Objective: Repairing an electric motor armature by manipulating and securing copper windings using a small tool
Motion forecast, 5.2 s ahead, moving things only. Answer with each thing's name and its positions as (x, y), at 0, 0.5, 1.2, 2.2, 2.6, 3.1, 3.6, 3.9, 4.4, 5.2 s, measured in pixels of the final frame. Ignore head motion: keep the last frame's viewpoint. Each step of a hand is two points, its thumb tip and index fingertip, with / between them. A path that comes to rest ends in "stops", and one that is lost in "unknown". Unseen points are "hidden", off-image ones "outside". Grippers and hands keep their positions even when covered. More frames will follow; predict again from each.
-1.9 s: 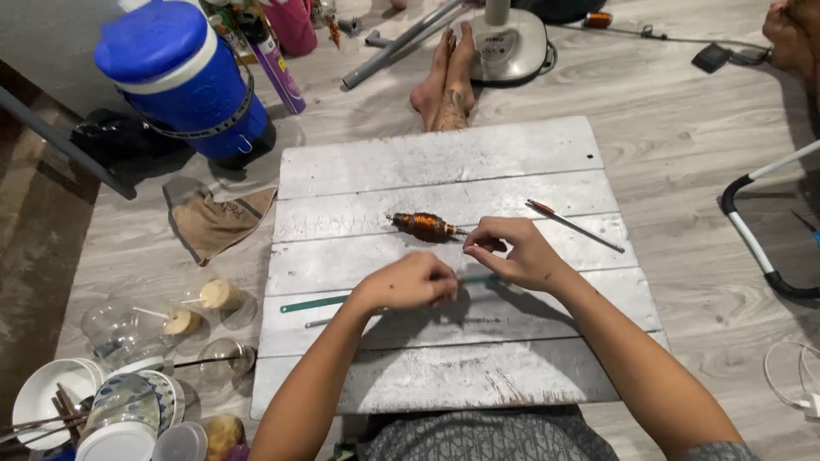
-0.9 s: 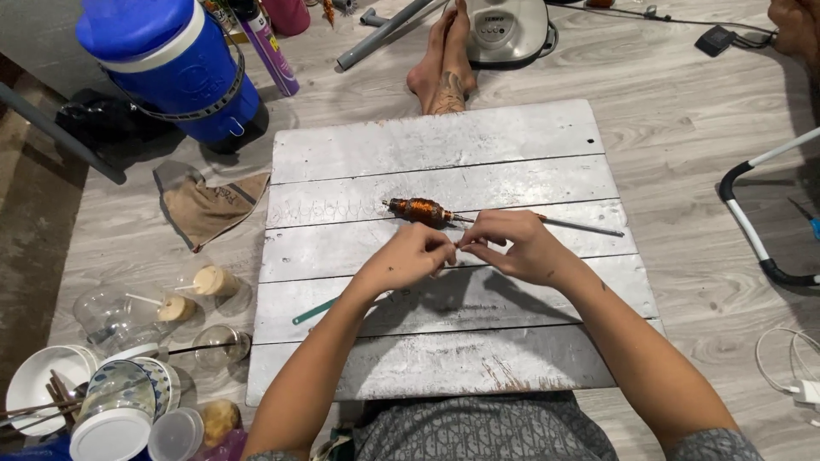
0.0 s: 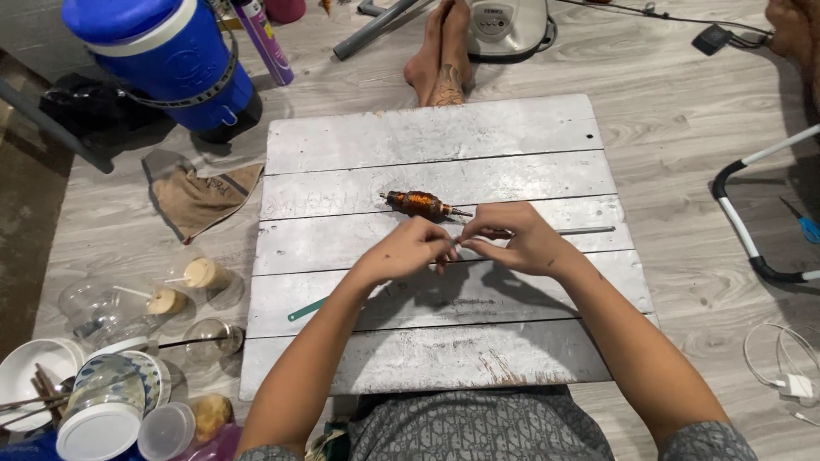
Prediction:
green hacksaw blade: (387, 274) (407, 252) (398, 240) (401, 243) (396, 281) (400, 245) (391, 277) (377, 275) (389, 255) (375, 259)
left hand: (446, 247)/(456, 261) (438, 237)/(448, 257) (426, 219)/(437, 237) (424, 221)/(435, 241) (449, 268)/(455, 290) (426, 219)/(437, 236) (448, 269)/(449, 291) (434, 251)/(442, 272) (431, 231)/(442, 250) (424, 225)/(434, 241)
right hand: (467, 240)/(463, 242) (464, 233)/(460, 234) (466, 236)/(463, 240) (462, 240)/(464, 241) (470, 225)/(472, 226) (460, 243)/(453, 242) (463, 229)/(462, 230) (465, 235)/(454, 235) (460, 240)/(458, 232) (463, 248)/(459, 249)

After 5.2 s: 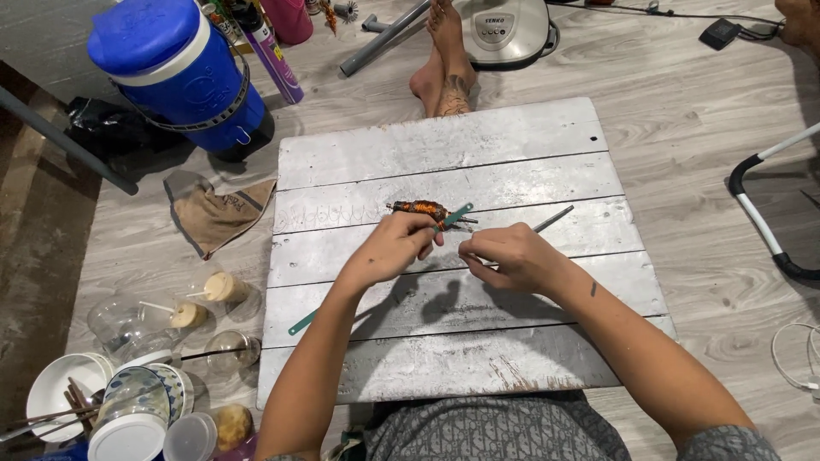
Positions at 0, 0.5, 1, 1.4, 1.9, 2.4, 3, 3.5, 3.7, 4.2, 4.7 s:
green hacksaw blade: (382, 268) (396, 279) (380, 281) (387, 265) (398, 280) (382, 281) (398, 275) (382, 278) (390, 261) (397, 272) (387, 272)
left hand: (428, 233)/(439, 249) (444, 268)/(455, 288) (435, 261)/(440, 283) (427, 230)/(435, 254) (444, 267)/(462, 283) (437, 242)/(447, 251) (443, 253)/(456, 275) (438, 241)/(447, 250) (428, 225)/(437, 246) (441, 263)/(456, 281) (442, 260)/(455, 272)
right hand: (466, 254)/(463, 256) (469, 228)/(466, 233) (463, 245)/(460, 247) (460, 245)/(461, 243) (470, 233)/(472, 235) (466, 249)/(467, 250) (461, 229)/(461, 229) (462, 244)/(466, 244) (460, 246)/(462, 249) (461, 234)/(457, 232) (468, 235)/(462, 243)

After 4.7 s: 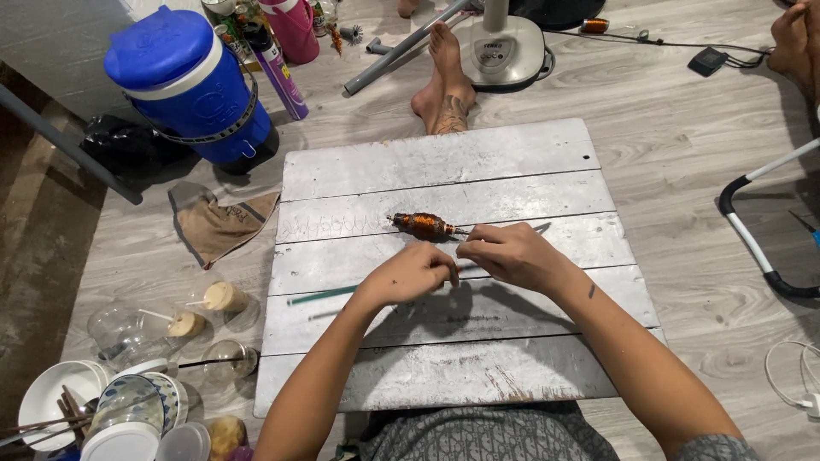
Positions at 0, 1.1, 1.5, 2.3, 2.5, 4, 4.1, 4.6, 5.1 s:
green hacksaw blade: (388, 280) (397, 287) (374, 267) (384, 234) (359, 210) (354, 273) (372, 269) (398, 270) (392, 282)
thin metal rod with copper wire coil: (539, 229) (539, 229) (539, 229) (549, 232) (559, 230) (598, 220) stops
left hand: (442, 270)/(455, 282) (455, 281)/(464, 293) (418, 234)/(428, 240) (405, 212)/(414, 216) (369, 197)/(382, 198) (412, 254)/(409, 247) (425, 257)/(423, 250) (441, 271)/(437, 269) (450, 269)/(453, 269)
right hand: (469, 246)/(462, 253) (483, 229)/(475, 227) (468, 255)/(457, 251) (470, 240)/(464, 234) (477, 229)/(472, 224) (485, 228)/(479, 208) (450, 258)/(443, 234) (463, 269)/(462, 268) (479, 259)/(478, 259)

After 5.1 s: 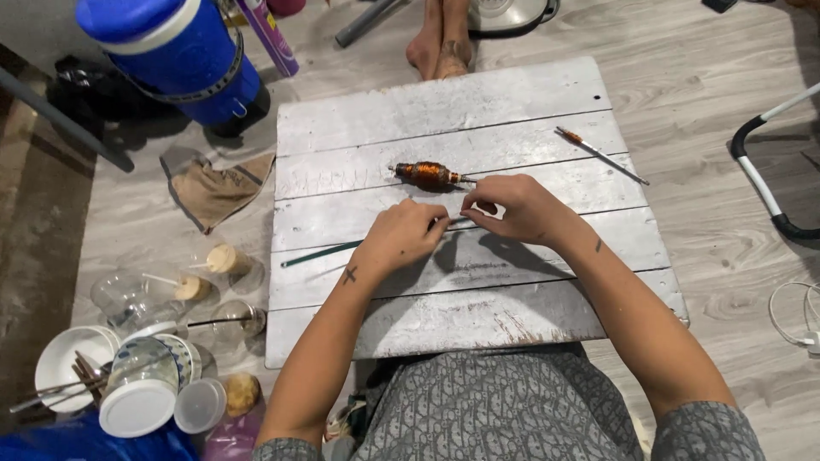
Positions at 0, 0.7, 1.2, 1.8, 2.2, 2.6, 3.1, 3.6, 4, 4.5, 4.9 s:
green hacksaw blade: (384, 238) (385, 224) (399, 229) (381, 225) (384, 225) (378, 237) (388, 228) (376, 246) (390, 239) (375, 243) (386, 240)
left hand: (441, 222)/(444, 224) (433, 200)/(432, 210) (453, 231)/(453, 225) (425, 198)/(432, 194) (433, 203)/(437, 204) (436, 224)/(433, 227) (435, 209)/(439, 213) (435, 219)/(430, 224) (441, 220)/(439, 228) (428, 210)/(424, 219) (445, 228)/(437, 233)
right hand: (470, 210)/(468, 209) (460, 221)/(458, 215) (469, 196)/(464, 197) (452, 219)/(456, 223) (457, 207)/(458, 207) (462, 201)/(460, 200) (456, 207)/(462, 206) (457, 214)/(456, 212) (459, 215)/(456, 211) (456, 223)/(453, 219) (460, 205)/(458, 205)

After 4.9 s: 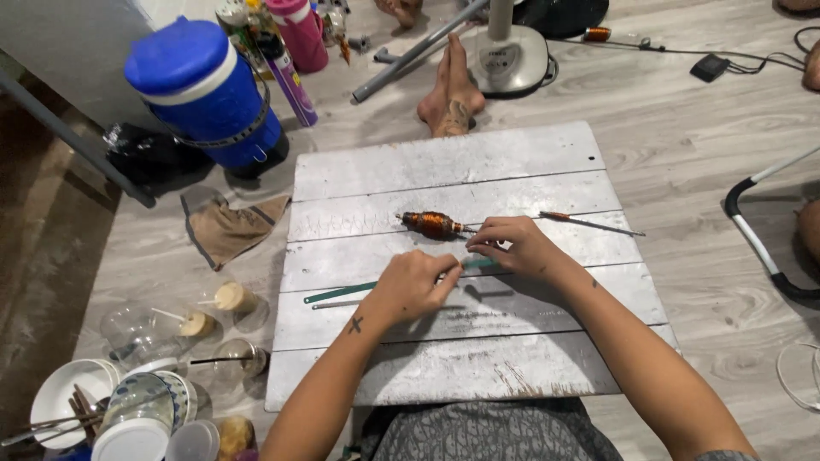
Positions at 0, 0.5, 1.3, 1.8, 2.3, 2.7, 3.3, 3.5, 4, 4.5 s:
green hacksaw blade: (400, 280) (390, 282) (387, 283) (397, 272) (381, 278) (393, 274) (386, 283) (384, 283) (381, 280) (378, 271)
left hand: (459, 271)/(451, 275) (443, 250)/(441, 258) (445, 257)/(444, 258) (453, 258)/(451, 260) (443, 257)/(436, 258) (443, 244)/(439, 249) (450, 270)/(447, 267) (442, 261)/(440, 262) (447, 265)/(441, 268) (441, 243)/(437, 244)
right hand: (474, 249)/(471, 248) (470, 262)/(468, 263) (470, 263)/(468, 259) (471, 257)/(470, 259) (472, 265)/(464, 263) (475, 250)/(468, 250) (470, 258)/(468, 256) (471, 276)/(464, 272) (472, 238)/(449, 233) (442, 248)/(424, 200)

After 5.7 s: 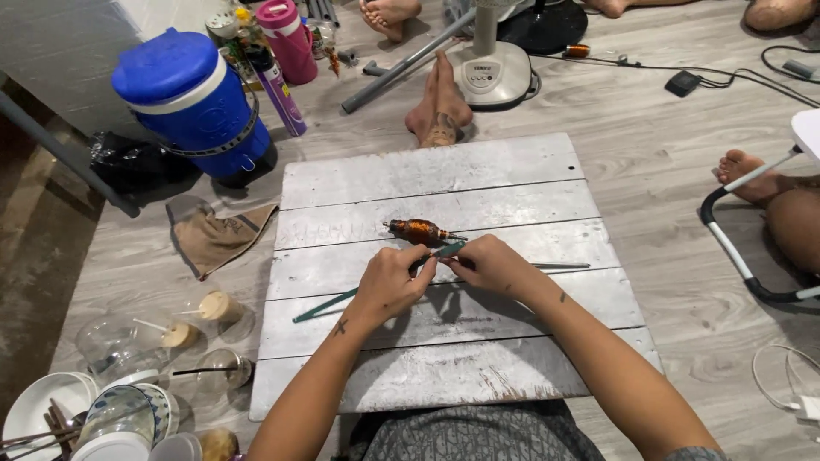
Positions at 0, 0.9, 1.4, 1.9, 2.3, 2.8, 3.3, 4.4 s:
green hacksaw blade: (381, 282) (375, 300) (383, 295) (370, 301) (380, 285) (382, 292) (366, 290) (372, 283)
left hand: (435, 260)/(427, 267) (426, 272)/(427, 275) (433, 262)/(433, 278) (431, 268)/(426, 280) (430, 259)/(427, 270) (438, 294)/(434, 299) (429, 265)/(421, 272) (421, 250)/(425, 257)
right hand: (450, 266)/(455, 268) (454, 265)/(450, 264) (450, 256)/(446, 254) (450, 276)/(452, 275) (451, 265)/(448, 271) (451, 266)/(446, 269) (455, 271)/(453, 272) (448, 270)/(445, 272)

